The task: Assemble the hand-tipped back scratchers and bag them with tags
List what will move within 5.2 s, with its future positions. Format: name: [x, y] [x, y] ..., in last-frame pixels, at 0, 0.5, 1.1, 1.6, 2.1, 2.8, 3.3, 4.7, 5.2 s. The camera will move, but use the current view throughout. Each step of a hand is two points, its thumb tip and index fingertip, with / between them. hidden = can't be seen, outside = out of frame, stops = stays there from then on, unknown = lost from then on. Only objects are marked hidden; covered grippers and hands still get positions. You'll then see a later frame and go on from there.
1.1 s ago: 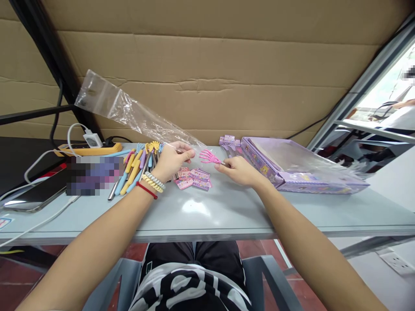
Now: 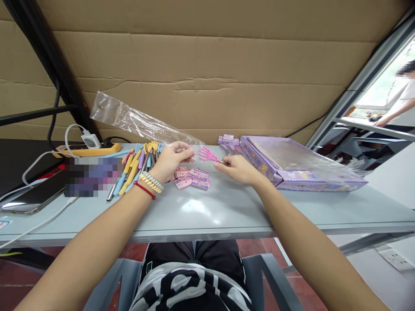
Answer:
pink hand-tipped back scratcher: [224, 162] [219, 161] [218, 161] [214, 162] [209, 162] [203, 161] [188, 150] [185, 145] [185, 145]
clear plastic sleeve bag: [147, 125] [149, 131] [142, 123] [153, 126] [156, 129] [151, 128] [145, 125] [180, 137] [180, 138]
left hand: [198, 150]/[190, 150] [194, 146]/[186, 148] [198, 148]/[191, 148] [203, 157]/[196, 154] [208, 165]/[198, 162] [200, 150]/[189, 157] [189, 138]/[181, 147] [208, 160]/[199, 168] [210, 161]/[199, 169]
right hand: [212, 164]/[230, 170] [216, 166]/[218, 170] [214, 165]/[215, 168] [211, 166]/[213, 157] [205, 167]/[208, 156] [204, 171]/[206, 157] [209, 167]/[214, 169] [204, 176]/[216, 167] [207, 174]/[210, 164]

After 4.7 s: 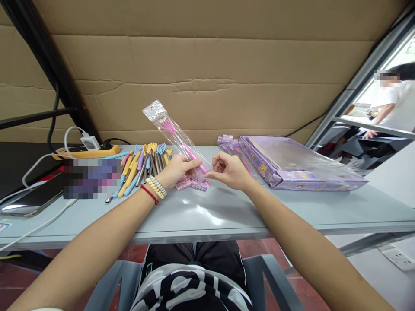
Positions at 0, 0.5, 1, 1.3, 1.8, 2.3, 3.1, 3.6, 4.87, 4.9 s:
pink hand-tipped back scratcher: [184, 146] [183, 146] [182, 145] [181, 144] [181, 146] [181, 142] [174, 138] [171, 138] [185, 142] [185, 142]
clear plastic sleeve bag: [178, 138] [178, 139] [179, 140] [178, 138] [177, 140] [176, 136] [167, 132] [166, 133] [180, 136] [181, 136]
right hand: [203, 177]/[214, 167] [206, 175]/[209, 165] [207, 172]/[213, 165] [206, 171]/[214, 166] [207, 171]/[214, 168] [203, 175]/[202, 164] [201, 179]/[202, 167] [211, 176]/[201, 157] [205, 167]/[212, 171] [205, 166]/[212, 170]

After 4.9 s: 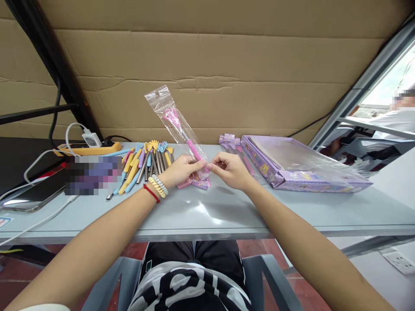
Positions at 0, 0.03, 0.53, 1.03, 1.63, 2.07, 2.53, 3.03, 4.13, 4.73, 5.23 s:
pink hand-tipped back scratcher: [187, 140] [187, 140] [185, 145] [186, 145] [194, 147] [195, 148] [195, 145] [198, 146] [197, 150] [200, 152] [245, 147]
clear plastic sleeve bag: [182, 134] [182, 134] [175, 135] [178, 136] [191, 142] [192, 144] [193, 141] [196, 141] [194, 145] [196, 148] [242, 144]
left hand: [211, 162]/[202, 172] [211, 162]/[203, 172] [211, 167]/[205, 174] [210, 175]/[208, 176] [209, 170]/[200, 170] [213, 170]/[202, 170] [212, 170]/[196, 169] [213, 173]/[204, 173] [209, 171]/[207, 175] [210, 171]/[210, 171] [207, 170]/[207, 167]
right hand: [206, 165]/[214, 169] [206, 165]/[214, 169] [210, 163]/[215, 167] [206, 167]/[210, 165] [207, 165]/[214, 170] [206, 167]/[208, 160] [202, 171]/[210, 172] [201, 172]/[213, 179] [211, 174]/[219, 179] [219, 168]/[223, 174] [249, 157]/[254, 163]

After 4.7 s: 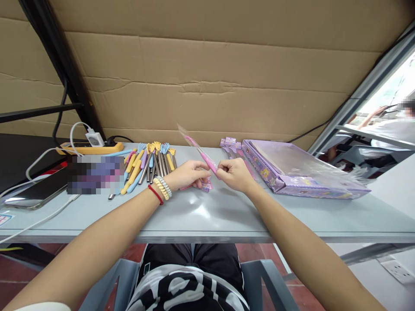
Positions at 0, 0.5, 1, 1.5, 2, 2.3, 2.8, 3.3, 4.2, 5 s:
pink hand-tipped back scratcher: [202, 155] [246, 151] [247, 159] [228, 150] [201, 147] [205, 147] [192, 137] [195, 139] [201, 143] [203, 146]
clear plastic sleeve bag: [199, 150] [243, 148] [245, 156] [226, 146] [198, 142] [203, 139] [192, 131] [196, 132] [203, 136] [206, 138]
left hand: [212, 174]/[212, 174] [209, 173]/[209, 169] [209, 175]/[208, 172] [209, 170]/[207, 170] [214, 169]/[211, 165] [214, 175]/[208, 164] [200, 161]/[198, 154] [199, 163]/[197, 156] [199, 167]/[199, 158] [200, 167]/[201, 160]
right hand: [221, 171]/[224, 177] [250, 161]/[255, 167] [248, 162]/[251, 169] [235, 161]/[238, 168] [209, 171]/[217, 177] [199, 180]/[214, 179] [205, 172]/[208, 167] [202, 178]/[207, 176] [206, 177]/[208, 174] [199, 178]/[205, 179]

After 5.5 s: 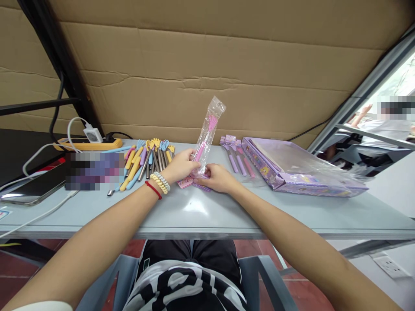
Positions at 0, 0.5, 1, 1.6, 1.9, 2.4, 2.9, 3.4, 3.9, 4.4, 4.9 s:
pink hand-tipped back scratcher: [204, 143] [203, 142] [204, 142] [202, 141] [205, 146] [213, 158] [215, 162] [215, 159] [212, 157] [204, 153] [207, 153]
clear plastic sleeve bag: [207, 136] [206, 135] [206, 135] [205, 135] [208, 142] [218, 154] [220, 160] [220, 157] [217, 154] [211, 151] [213, 152]
pink and purple paper tag: [202, 175] [204, 174] [207, 171] [219, 168] [229, 157] [241, 144] [250, 144] [243, 145] [255, 139] stops
left hand: [200, 164]/[201, 157] [199, 164]/[201, 156] [200, 164]/[201, 157] [199, 163]/[200, 156] [198, 168]/[199, 163] [196, 175]/[202, 170] [196, 176]/[202, 172] [193, 174]/[201, 171] [194, 168]/[197, 165] [185, 161]/[186, 161] [188, 163]/[190, 163]
right hand: [195, 180]/[206, 178] [202, 175]/[206, 172] [204, 171]/[206, 168] [211, 156]/[218, 159] [223, 154]/[231, 145] [236, 144]/[238, 147] [246, 145]/[249, 148] [239, 148]/[244, 150] [250, 141]/[252, 144] [251, 142]/[255, 142] [251, 141]/[255, 139]

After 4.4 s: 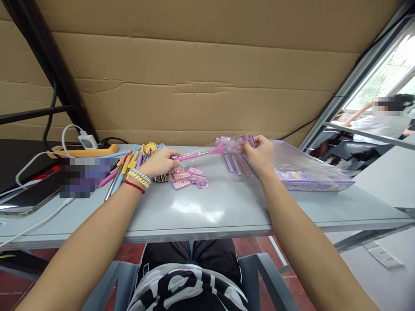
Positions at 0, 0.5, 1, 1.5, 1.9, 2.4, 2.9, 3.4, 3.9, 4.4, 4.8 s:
pink and purple paper tag: [248, 141] [249, 140] [248, 143] [247, 144] [245, 144] [242, 144] [240, 146] [238, 146] stops
right hand: [243, 143]/[247, 143] [243, 142]/[247, 140] [237, 145]/[240, 143] [237, 146]/[239, 145] [235, 149]/[241, 145] [240, 148]/[238, 144] [238, 149]/[240, 147] [238, 151]/[238, 149] [241, 149]/[241, 146] [238, 148]/[240, 147] [244, 139]/[239, 141]

